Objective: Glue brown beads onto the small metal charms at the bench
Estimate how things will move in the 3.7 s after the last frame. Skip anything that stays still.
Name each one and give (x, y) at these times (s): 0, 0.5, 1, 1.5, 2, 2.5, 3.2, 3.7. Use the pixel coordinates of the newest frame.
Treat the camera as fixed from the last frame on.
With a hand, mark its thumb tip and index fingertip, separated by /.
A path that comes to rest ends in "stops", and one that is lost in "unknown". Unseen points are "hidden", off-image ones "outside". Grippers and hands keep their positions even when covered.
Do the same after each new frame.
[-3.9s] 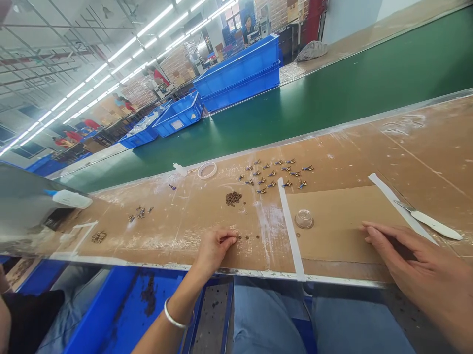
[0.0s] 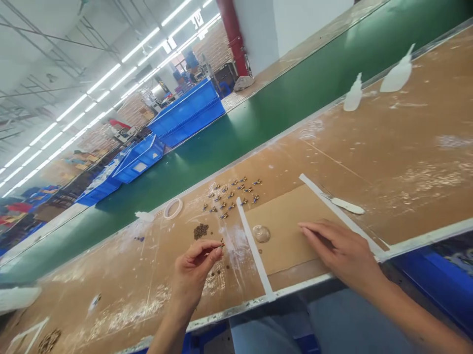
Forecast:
small blue and gold charm: (220, 244) (258, 227) (260, 228) (214, 261) (208, 278) (210, 277) (214, 273) (210, 259)
left hand: (222, 250)/(221, 246) (255, 226)/(259, 230) (259, 226)/(261, 231) (213, 263)/(214, 263) (206, 278)/(211, 279) (208, 277)/(213, 279) (210, 274)/(215, 275) (210, 261)/(211, 260)

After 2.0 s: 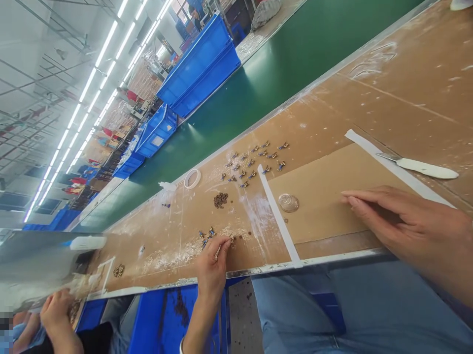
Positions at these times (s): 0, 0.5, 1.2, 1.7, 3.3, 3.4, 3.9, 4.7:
small blue and gold charm: (229, 241) (231, 240) (234, 237) (230, 225) (257, 182) stops
small blue and gold charm: hidden hidden hidden hidden (202, 235) (210, 232) (272, 198) (287, 195)
left hand: (228, 241)/(232, 242) (229, 241)/(234, 242) (231, 238)/(236, 239) (230, 226)/(231, 225) (202, 231)/(202, 233) (210, 230)/(210, 229) (271, 202)/(270, 200) (284, 192)/(287, 195)
right hand: (354, 199)/(346, 195) (353, 200)/(346, 194) (353, 199)/(347, 194) (355, 198)/(347, 194) (352, 205)/(344, 196) (353, 204)/(345, 196) (362, 196)/(345, 190) (364, 194)/(353, 189)

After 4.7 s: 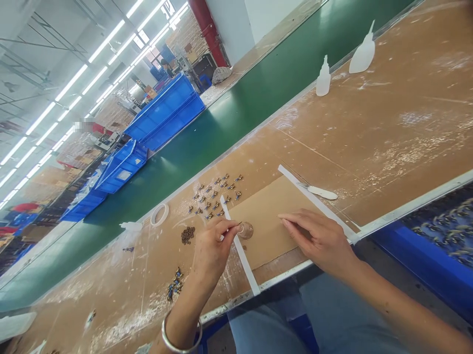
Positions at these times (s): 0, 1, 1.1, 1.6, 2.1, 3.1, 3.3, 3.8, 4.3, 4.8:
small blue and gold charm: (239, 227) (203, 275) (203, 274) (204, 274) (203, 275) (206, 271) (202, 276) (230, 319) (241, 332) (245, 334)
left hand: (236, 225)/(240, 228) (201, 277)/(203, 276) (202, 277)/(204, 275) (203, 276)/(206, 276) (203, 275)/(206, 276) (205, 274)/(208, 279) (203, 273)/(204, 277) (229, 334)/(227, 324) (237, 345)/(238, 337) (244, 345)/(246, 344)
right hand: (288, 222)/(279, 218) (284, 224)/(280, 222) (285, 225)/(280, 222) (284, 224)/(279, 222) (285, 225)/(280, 222) (288, 223)/(279, 221) (295, 222)/(285, 217) (245, 319)/(233, 318) (252, 333)/(237, 336) (255, 335)/(239, 339)

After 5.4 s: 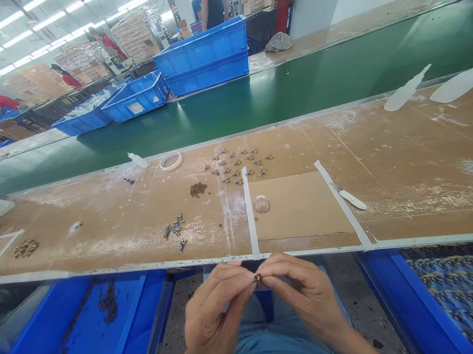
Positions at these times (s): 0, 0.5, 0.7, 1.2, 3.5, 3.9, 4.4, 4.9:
white-handled craft knife: (351, 199) (351, 199) (351, 199) (351, 199) (306, 256) (242, 273) stops
small blue and gold charm: (257, 278) (257, 275) (254, 269) (252, 265) (215, 265) stops
left hand: (250, 284)/(259, 284) (251, 282)/(259, 280) (251, 277)/(254, 272) (251, 276)/(252, 268) (217, 265)/(215, 267) stops
right hand: (263, 279)/(255, 281) (266, 278)/(255, 281) (263, 273)/(252, 272) (260, 270)/(251, 268) (271, 263)/(267, 252) (230, 270)/(231, 276) (230, 271)/(232, 281) (229, 271)/(231, 281)

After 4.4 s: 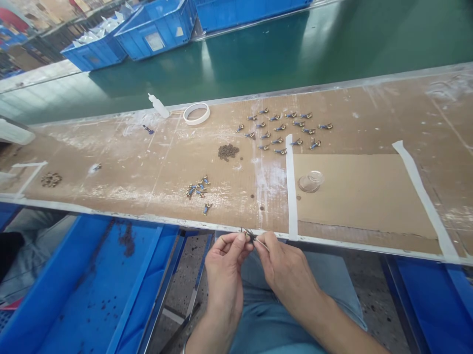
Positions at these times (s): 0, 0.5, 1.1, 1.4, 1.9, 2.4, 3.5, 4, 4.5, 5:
white-handled craft knife: (261, 243) (259, 244) (254, 237) (254, 236) (253, 236) (252, 234) (264, 240) (266, 241) (272, 236) (329, 259)
small blue and gold charm: (246, 234) (246, 234) (247, 234) (247, 234) (246, 234) (246, 233) (247, 234) (246, 233) (248, 236) (267, 252)
left hand: (248, 233)/(245, 237) (248, 233)/(244, 237) (248, 233)/(244, 237) (247, 233)/(244, 237) (248, 233)/(244, 237) (248, 233)/(244, 236) (248, 233)/(243, 236) (248, 233)/(243, 235) (250, 236)/(245, 239) (268, 251)/(262, 250)
right hand: (260, 242)/(261, 252) (260, 243)/(260, 253) (263, 241)/(262, 253) (263, 241)/(263, 254) (261, 242)/(262, 255) (263, 240)/(260, 252) (262, 241)/(265, 252) (260, 240)/(263, 250) (263, 235)/(261, 242) (280, 251)/(270, 254)

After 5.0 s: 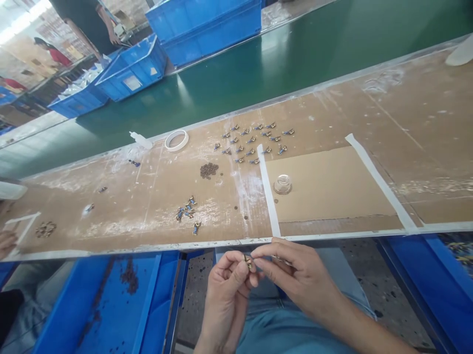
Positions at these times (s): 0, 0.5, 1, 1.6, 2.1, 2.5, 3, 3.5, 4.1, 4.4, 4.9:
white-handled craft knife: (279, 260) (353, 178) (356, 174) (365, 174) (372, 178) (369, 180) (367, 180) (370, 179) (366, 179) stops
small blue and gold charm: (249, 262) (258, 195) (293, 174) (290, 173) (230, 206) (232, 206) (232, 205) (235, 203) (240, 214) (288, 252) (301, 266)
left hand: (249, 261)/(246, 261) (263, 201)/(257, 197) (291, 171)/(295, 175) (287, 170)/(287, 175) (232, 207)/(227, 207) (234, 205)/(231, 206) (234, 204)/(232, 206) (237, 204)/(236, 208) (243, 217)/(236, 214) (279, 259)/(276, 252) (288, 273)/(306, 278)
right hand: (259, 258)/(252, 263) (351, 180)/(342, 175) (354, 174)/(350, 161) (362, 173)/(364, 157) (367, 174)/(365, 164) (363, 175)/(360, 166) (363, 175)/(359, 165) (366, 174)/(361, 165) (395, 185)/(419, 164) (317, 256)/(310, 255) (314, 267)/(308, 267)

